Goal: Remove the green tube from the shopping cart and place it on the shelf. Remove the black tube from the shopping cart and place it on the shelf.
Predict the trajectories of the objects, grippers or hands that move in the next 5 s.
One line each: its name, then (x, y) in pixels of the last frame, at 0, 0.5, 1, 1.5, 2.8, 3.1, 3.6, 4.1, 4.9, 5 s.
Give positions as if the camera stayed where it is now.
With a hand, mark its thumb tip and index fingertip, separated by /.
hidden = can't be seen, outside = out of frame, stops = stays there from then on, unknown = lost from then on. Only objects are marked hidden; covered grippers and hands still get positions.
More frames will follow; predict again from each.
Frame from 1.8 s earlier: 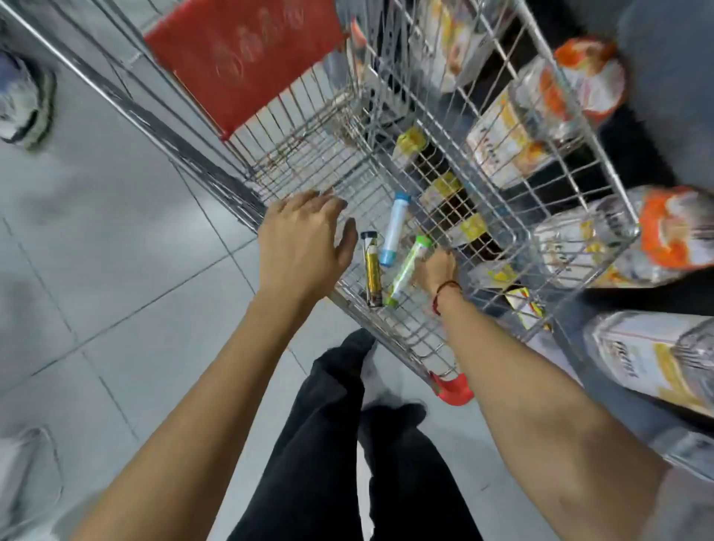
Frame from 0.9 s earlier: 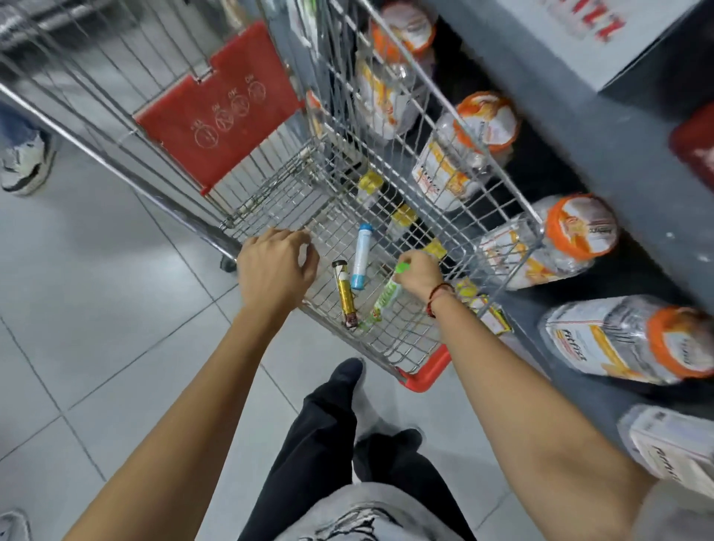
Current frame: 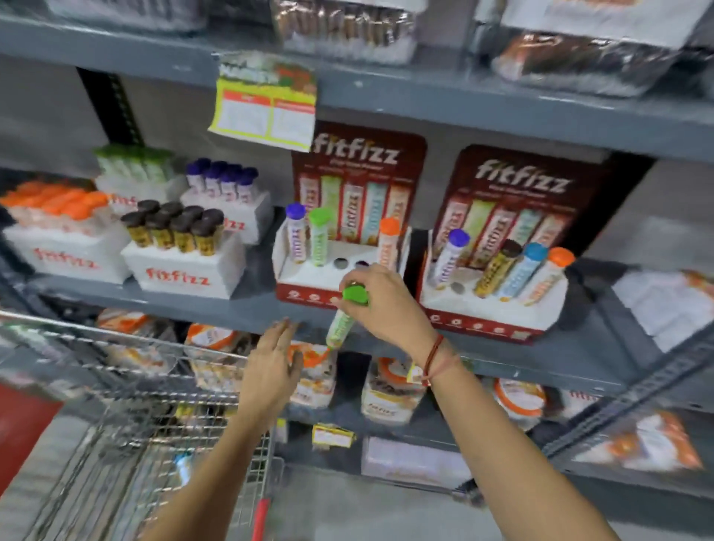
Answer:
green-capped tube: (345, 317) (420, 292) (479, 262) (473, 255) stops
black-capped gold tube: (191, 540) (191, 540) (191, 540) (191, 540) (191, 540) (191, 540) (191, 540) (187, 539) (267, 367) (296, 345)
left hand: (299, 350)/(292, 329) (344, 360)/(334, 332) (383, 363)/(372, 336) (379, 364)/(370, 338) (134, 469)/(132, 457) outside/(77, 535) (86, 535)/(88, 538) (85, 531)/(90, 540) (196, 433)/(193, 424) (228, 404)/(227, 391)
right hand: (341, 300)/(340, 287) (429, 264)/(424, 247) (477, 231)/(483, 231) (481, 226)/(487, 213) (208, 404)/(207, 401) (180, 500)/(182, 496) (164, 523)/(155, 509) (158, 528)/(155, 514) (260, 362)/(261, 339) (293, 341)/(292, 319)

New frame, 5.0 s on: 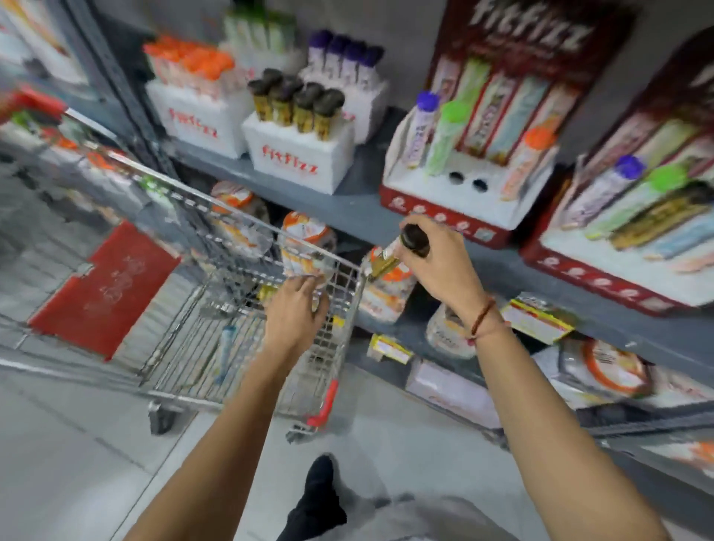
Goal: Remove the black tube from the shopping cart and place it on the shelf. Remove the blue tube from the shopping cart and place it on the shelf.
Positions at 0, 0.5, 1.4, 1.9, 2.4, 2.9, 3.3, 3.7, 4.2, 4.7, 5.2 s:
black-capped gold tube: (394, 254) (547, 221) (515, 189) (480, 144) (468, 141) (461, 151) stops
blue-capped tube: (224, 355) (224, 355) (224, 355) (224, 355) (224, 355) (224, 355) (224, 355) (224, 355) (224, 355) (224, 355) (157, 352)
left hand: (322, 293)/(321, 281) (431, 271)/(430, 237) (420, 271)/(427, 241) (403, 263)/(410, 228) (398, 266)/(408, 230) (396, 257)/(403, 227) (308, 252)/(311, 233) (147, 324)/(144, 312) (86, 337)/(87, 333) (88, 334)/(90, 330) (88, 335)/(93, 333)
right hand: (397, 248)/(399, 226) (572, 213)/(560, 191) (540, 170)/(519, 149) (509, 125)/(481, 108) (499, 117)/(474, 97) (483, 140)/(461, 111) (411, 162)/(403, 148) (236, 283)/(227, 280) (187, 349)/(179, 348) (175, 343)/(166, 334) (187, 351)/(188, 339)

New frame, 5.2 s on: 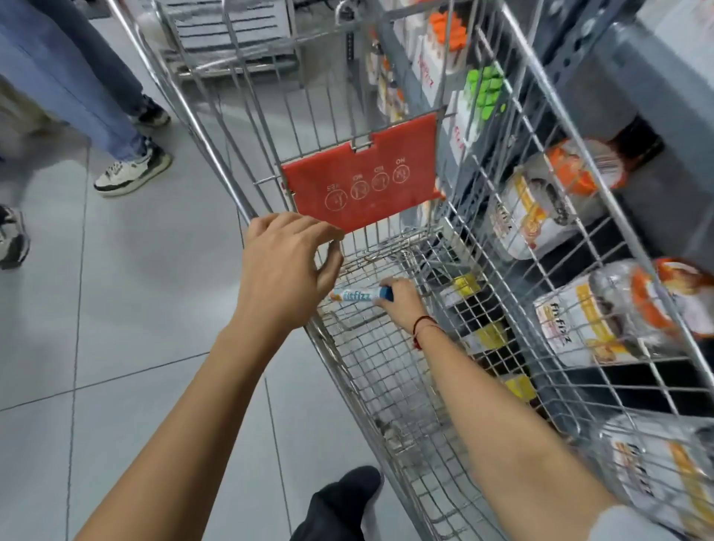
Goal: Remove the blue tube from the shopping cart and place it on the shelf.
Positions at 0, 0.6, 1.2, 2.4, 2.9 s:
blue-capped tube: (361, 294) (708, 505) hidden hidden hidden
left hand: (337, 242)/(338, 238) (566, 408)/(549, 387) outside outside outside
right hand: (374, 299)/(382, 285) outside/(696, 462) unknown

